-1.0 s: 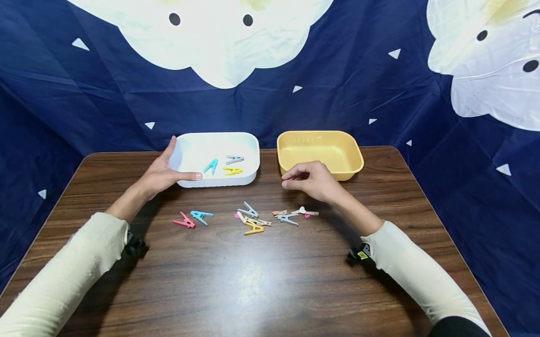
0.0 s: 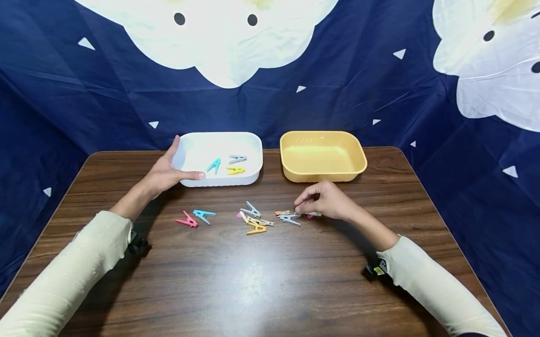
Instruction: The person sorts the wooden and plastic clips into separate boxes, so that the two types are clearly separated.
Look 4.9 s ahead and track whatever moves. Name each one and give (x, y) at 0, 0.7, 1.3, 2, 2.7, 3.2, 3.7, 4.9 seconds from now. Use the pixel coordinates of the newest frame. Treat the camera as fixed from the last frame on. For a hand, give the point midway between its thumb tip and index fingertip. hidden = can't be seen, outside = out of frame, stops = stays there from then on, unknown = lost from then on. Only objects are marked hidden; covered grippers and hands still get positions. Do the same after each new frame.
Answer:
grey plastic clip: (290, 219) (290, 219) (290, 218) (283, 202) (272, 179) (261, 165) (250, 157) (227, 143)
right hand: (289, 210) (290, 219) (289, 216) (282, 201) (272, 179) (261, 164) (251, 155) (227, 142)

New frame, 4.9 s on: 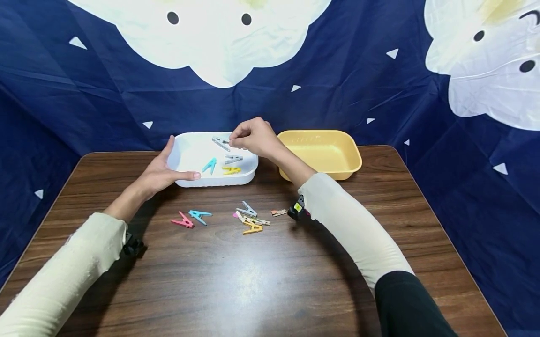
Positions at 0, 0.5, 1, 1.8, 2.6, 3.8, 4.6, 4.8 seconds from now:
grey plastic clip: (222, 143) (205, 141) (196, 144) (199, 162) stops
right hand: (222, 142) (205, 141) (195, 144) (195, 148) (199, 162) (225, 193) (249, 225) (252, 232)

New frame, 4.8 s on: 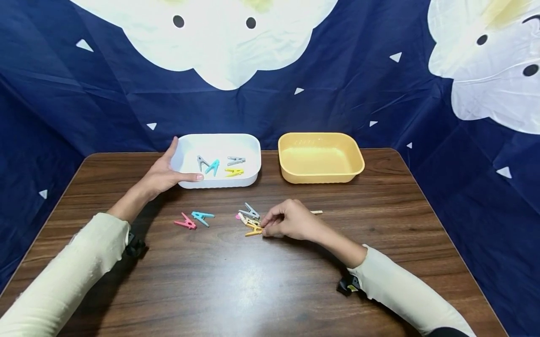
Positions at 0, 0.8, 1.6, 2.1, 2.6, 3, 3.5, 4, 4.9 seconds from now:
orange-yellow plastic clip: (255, 229) (255, 230) (255, 217) (254, 195) (246, 176) (243, 165) (237, 154) (225, 147) (215, 140)
right hand: (255, 233) (254, 234) (255, 220) (254, 199) (247, 180) (243, 169) (236, 158) (224, 152) (213, 143)

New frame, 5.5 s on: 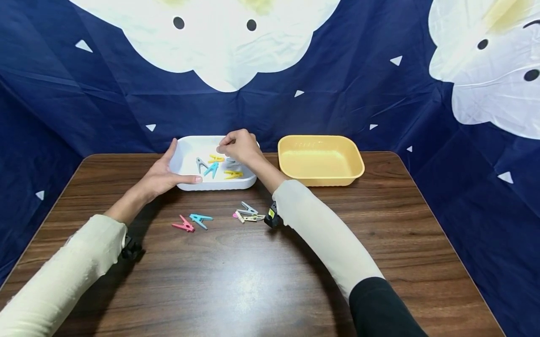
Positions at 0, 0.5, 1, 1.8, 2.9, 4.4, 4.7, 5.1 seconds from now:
grey plastic clip: (247, 209) (247, 209) (247, 209) (247, 209) (246, 209) (231, 194) (231, 183) (232, 168)
right hand: (210, 149) (209, 160) (214, 176) (229, 199) (246, 213) (232, 197) (232, 186) (231, 172)

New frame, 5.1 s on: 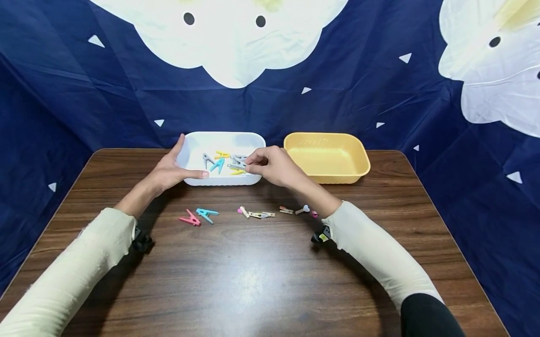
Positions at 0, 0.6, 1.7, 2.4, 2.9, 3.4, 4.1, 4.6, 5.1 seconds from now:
grey plastic clip: (238, 164) (229, 151) (230, 164) stops
turquoise plastic clip: (206, 213) (206, 213) (206, 213) (206, 213) (206, 213) (206, 213) (206, 214) (207, 214) (216, 196)
right hand: (238, 168) (229, 154) (222, 159) (217, 173) (213, 192) (207, 215) (207, 217) (210, 213) (220, 197)

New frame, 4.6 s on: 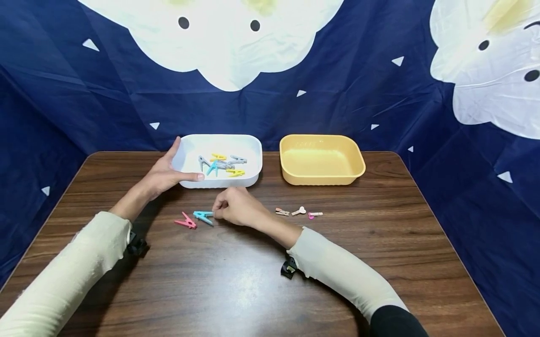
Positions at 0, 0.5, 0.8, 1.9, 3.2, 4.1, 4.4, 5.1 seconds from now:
turquoise plastic clip: (203, 216) (212, 198) (221, 174) (232, 162) stops
right hand: (206, 216) (216, 199) (224, 176) (226, 146) (211, 177) (190, 226) (187, 232) (185, 234)

